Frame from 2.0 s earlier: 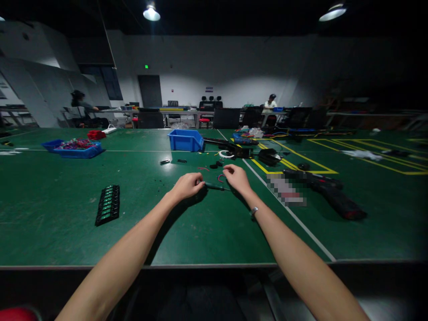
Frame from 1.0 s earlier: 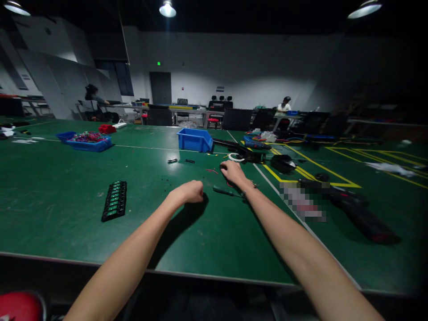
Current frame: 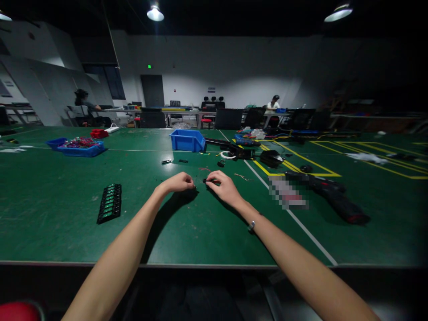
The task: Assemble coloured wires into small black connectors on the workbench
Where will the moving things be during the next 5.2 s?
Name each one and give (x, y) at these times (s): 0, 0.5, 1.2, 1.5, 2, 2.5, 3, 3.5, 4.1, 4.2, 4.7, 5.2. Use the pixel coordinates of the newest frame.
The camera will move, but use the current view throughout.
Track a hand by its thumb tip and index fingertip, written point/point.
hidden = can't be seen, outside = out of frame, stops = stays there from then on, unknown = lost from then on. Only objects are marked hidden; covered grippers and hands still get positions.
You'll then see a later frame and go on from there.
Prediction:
small black plastic connector housing: (210, 182) (203, 185) (198, 192) (196, 193) (196, 194) (195, 194) (196, 195) (194, 194) (196, 197) stops
small green circuit board: hidden hidden (190, 184) (190, 183) (191, 184) (191, 183) (193, 183) (193, 183) (198, 187) (198, 187) (203, 181) (202, 182)
left hand: (195, 187)/(192, 190) (193, 176)/(190, 179) (191, 179)/(189, 178) (192, 181)/(193, 179) (192, 182)/(193, 180) (191, 181)/(192, 179) (192, 182)/(194, 180) (193, 184)/(195, 180) (197, 189)/(199, 185) (197, 189)/(199, 186) (186, 175)/(188, 173) (190, 189)/(194, 187)
right hand: (209, 182)/(207, 181) (205, 187)/(203, 182) (201, 194)/(199, 190) (201, 196)/(199, 193) (203, 197)/(199, 194) (200, 193)/(196, 190) (200, 194)/(197, 196) (198, 200)/(197, 197) (202, 188)/(199, 190) (201, 188)/(199, 191) (204, 182)/(204, 185) (204, 183)/(204, 186)

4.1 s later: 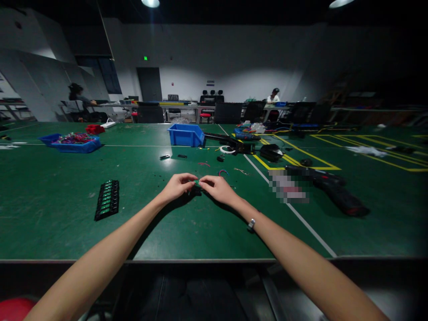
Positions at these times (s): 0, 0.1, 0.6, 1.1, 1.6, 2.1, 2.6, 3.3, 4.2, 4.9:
left hand: (196, 184)/(198, 180) (197, 184)/(199, 181) (185, 170)/(187, 168) (189, 184)/(193, 182) (194, 194)/(193, 193) (194, 190)/(191, 190) (197, 194)/(189, 195) (192, 195)/(193, 192) (192, 197)/(192, 193) (192, 189)/(194, 186)

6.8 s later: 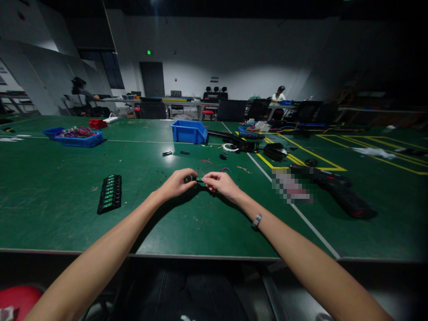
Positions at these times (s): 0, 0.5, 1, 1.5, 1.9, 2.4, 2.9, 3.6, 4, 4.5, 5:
small green circuit board: (200, 179) (200, 179) (199, 179) (199, 177) (199, 178) (200, 179) (199, 178) (199, 180) (199, 182) (198, 187) (198, 189)
left hand: (196, 182)/(198, 179) (196, 182)/(199, 178) (197, 182)/(199, 178) (198, 181)/(198, 177) (199, 181)/(200, 178) (200, 180)/(201, 178) (199, 178)/(201, 177) (198, 177)/(200, 179) (198, 179)/(198, 183) (197, 184)/(196, 188) (199, 193)/(199, 189)
right hand: (203, 180)/(203, 182) (203, 179)/(204, 182) (203, 179)/(204, 182) (205, 175)/(205, 178) (202, 179)/(201, 180) (202, 179)/(201, 179) (202, 179)/(201, 179) (202, 179)/(200, 181) (202, 180)/(200, 184) (212, 172)/(209, 175) (215, 172)/(212, 170)

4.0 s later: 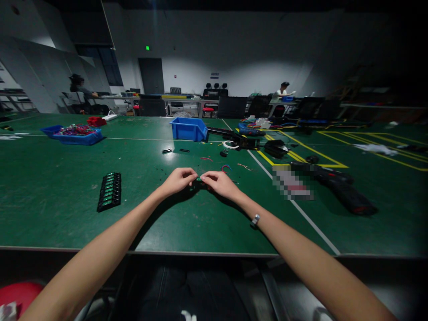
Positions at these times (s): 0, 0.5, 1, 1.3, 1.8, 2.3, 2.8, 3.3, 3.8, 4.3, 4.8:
small black plastic connector housing: (198, 182) (198, 186) (198, 187) (198, 189) (197, 188) (196, 187) (197, 189) (200, 191) stops
small green circuit board: (199, 179) (198, 185) (198, 186) (198, 188) (198, 188) (199, 187) (200, 189) (202, 191) (203, 191) (202, 189) (202, 188)
teal-handled precision screwdriver: hidden (212, 176) (213, 176) (213, 175) (214, 173) (214, 174) (214, 175) (217, 172) (223, 175) (223, 179) (223, 179)
left hand: (198, 176)/(198, 181) (197, 181)/(196, 185) (199, 190)/(199, 186) (191, 187)/(202, 185) (203, 195)/(199, 188) (201, 196)/(202, 185) (203, 199)/(205, 187) (205, 201)/(208, 189) (206, 201)/(208, 189) (201, 197)/(209, 187) (200, 194)/(208, 187)
right hand: (202, 178)/(200, 181) (212, 169)/(209, 173) (215, 169)/(212, 168) (213, 172)/(211, 170) (212, 175)/(210, 171) (211, 176)/(211, 174) (210, 177)/(210, 174) (219, 159)/(217, 161) (218, 158)/(215, 164) (212, 164)/(211, 168) (212, 164)/(211, 170)

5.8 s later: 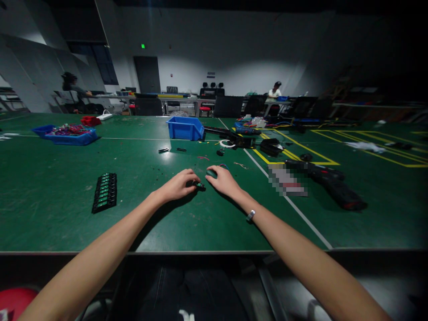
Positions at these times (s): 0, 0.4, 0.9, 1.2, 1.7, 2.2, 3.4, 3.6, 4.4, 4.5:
small black plastic connector housing: (199, 186) (199, 185) (195, 180) (196, 178) stops
small green circuit board: (199, 185) (200, 183) (197, 178) (197, 176) stops
left hand: (196, 187)/(202, 184) (197, 185)/(201, 183) (195, 181)/(198, 179) (196, 179)/(199, 176) (197, 178)/(200, 175) (197, 176)/(199, 173) (200, 177)/(202, 170) (200, 175)/(202, 171) stops
right hand: (207, 176)/(206, 170) (208, 174)/(207, 172) (200, 177)/(200, 179) stops

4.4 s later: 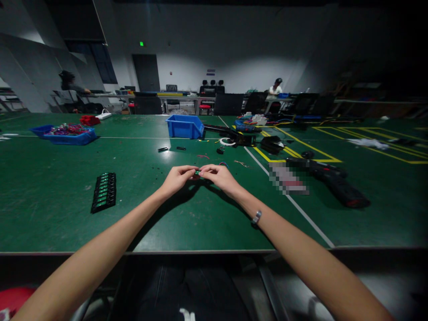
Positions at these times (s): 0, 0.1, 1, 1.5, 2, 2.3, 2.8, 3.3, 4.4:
small black plastic connector housing: (197, 175) (197, 175) (195, 175) (198, 175) (187, 173) (182, 171) (181, 176) (182, 174) (177, 177)
left hand: (198, 171)/(200, 170) (198, 171)/(201, 170) (196, 170)/(198, 171) (196, 174)/(199, 174) (190, 164)/(193, 171) (184, 159)/(192, 167) (184, 158)/(198, 165) (177, 155)/(195, 160) (175, 152)/(192, 161)
right hand: (200, 173)/(200, 174) (200, 173)/(200, 174) (198, 177)/(199, 173) (203, 168)/(202, 170) (206, 164)/(205, 168) (206, 165)/(205, 169) (205, 166)/(204, 169) stops

